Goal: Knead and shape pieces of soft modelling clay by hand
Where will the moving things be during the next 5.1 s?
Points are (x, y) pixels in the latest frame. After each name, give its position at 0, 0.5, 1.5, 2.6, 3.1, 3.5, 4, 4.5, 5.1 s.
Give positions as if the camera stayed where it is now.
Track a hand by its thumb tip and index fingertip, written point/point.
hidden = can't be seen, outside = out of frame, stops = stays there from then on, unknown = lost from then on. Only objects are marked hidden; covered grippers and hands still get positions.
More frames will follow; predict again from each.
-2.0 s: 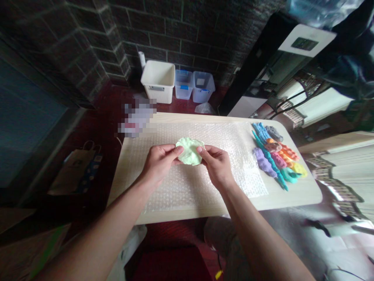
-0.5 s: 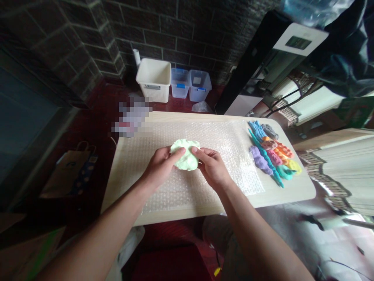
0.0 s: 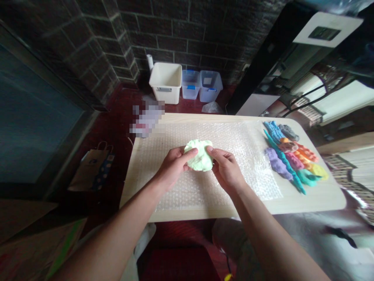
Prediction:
left hand: (200, 151)/(203, 150) (206, 165)/(202, 162) (198, 148)/(196, 157) (197, 150)/(194, 174) (194, 147)/(193, 176) (190, 145)/(196, 170) (192, 147)/(192, 173) (202, 151)/(201, 167) (204, 152)/(201, 167)
right hand: (207, 147)/(207, 160) (203, 151)/(208, 167) (196, 155)/(196, 166) (199, 152)/(193, 168) (199, 153)/(195, 165) (199, 154)/(193, 165) (198, 154)/(194, 172) (198, 152)/(192, 172) (206, 148)/(196, 171)

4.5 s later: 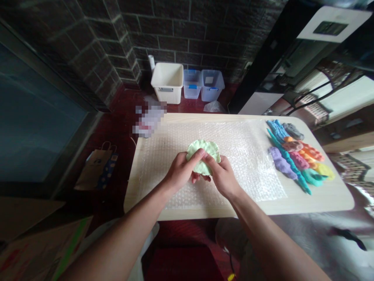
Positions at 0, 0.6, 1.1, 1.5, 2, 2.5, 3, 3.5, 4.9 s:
left hand: (205, 150)/(204, 167) (207, 152)/(204, 166) (204, 152)/(203, 164) (207, 156)/(203, 169) (205, 152)/(202, 165) (204, 151)/(198, 165) (204, 151)/(198, 168) (200, 149)/(194, 173) (196, 145)/(194, 173)
right hand: (202, 152)/(196, 172) (209, 148)/(200, 171) (215, 145)/(208, 168) (218, 143)/(206, 163) (215, 146)/(199, 164) (212, 146)/(207, 171) (205, 151)/(199, 171) (203, 152)/(197, 169) (196, 161)/(196, 177)

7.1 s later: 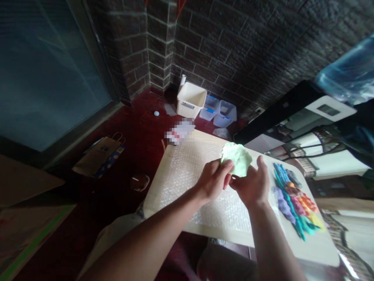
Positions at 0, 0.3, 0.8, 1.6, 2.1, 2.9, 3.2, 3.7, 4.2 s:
pale green modelling clay: (237, 159) (244, 173) (241, 174) (231, 174) (233, 172) (235, 172) (236, 172) (231, 173) (229, 171)
left hand: (231, 159)/(227, 181) (233, 170)/(226, 193) (228, 166)/(225, 188) (228, 164)/(219, 175) (237, 177)/(226, 192) (237, 180)/(228, 190) (239, 181)/(229, 188) (236, 174)/(228, 179) (230, 165)/(222, 174)
right hand: (259, 157)/(233, 166) (239, 173)/(237, 187) (240, 173)/(231, 184) (227, 175)/(226, 192) (243, 171)/(225, 185) (238, 172)/(226, 189) (238, 172)/(227, 190) (236, 172)/(224, 192) (232, 177)/(222, 191)

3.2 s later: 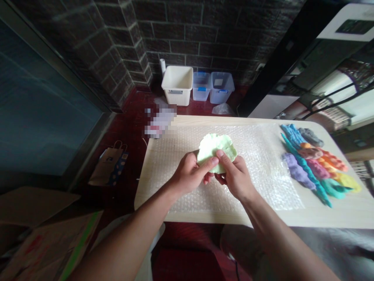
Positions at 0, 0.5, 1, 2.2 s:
pale green modelling clay: (216, 151) (212, 153) (208, 152) (204, 153)
left hand: (220, 160)/(214, 170) (215, 153)/(212, 161) (205, 145)/(204, 157) (202, 143)/(197, 162)
right hand: (217, 150)/(210, 174) (215, 151)/(209, 177) (209, 159)/(205, 176) (208, 161)/(207, 179)

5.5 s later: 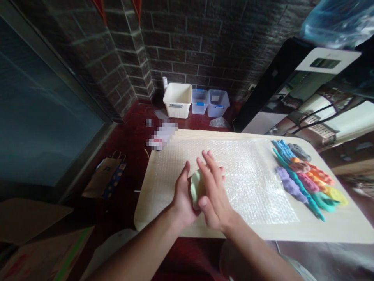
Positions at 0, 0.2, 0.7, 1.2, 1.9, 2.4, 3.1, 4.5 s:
pale green modelling clay: (196, 188) (196, 177) (211, 175) (212, 182) (211, 186) stops
left hand: (191, 159)/(216, 159) (187, 158)/(202, 146) (207, 164)/(204, 173) (209, 168)/(209, 171) stops
right hand: (199, 202)/(197, 161) (227, 169)/(209, 155) (220, 160)/(209, 165) (214, 166)/(213, 169) (213, 172)/(211, 170) (212, 172)/(212, 173) (213, 172)/(213, 172) (212, 175)/(211, 169)

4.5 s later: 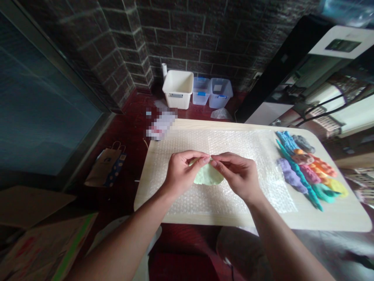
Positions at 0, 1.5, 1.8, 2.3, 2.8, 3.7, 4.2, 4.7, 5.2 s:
right hand: (213, 164)/(211, 159) (212, 162)/(213, 156) (217, 158)/(217, 157) (212, 163)/(214, 155) (214, 161)/(213, 159) (213, 162)/(211, 161) (214, 162)/(212, 161) (214, 161)/(213, 161) (213, 164)/(211, 161)

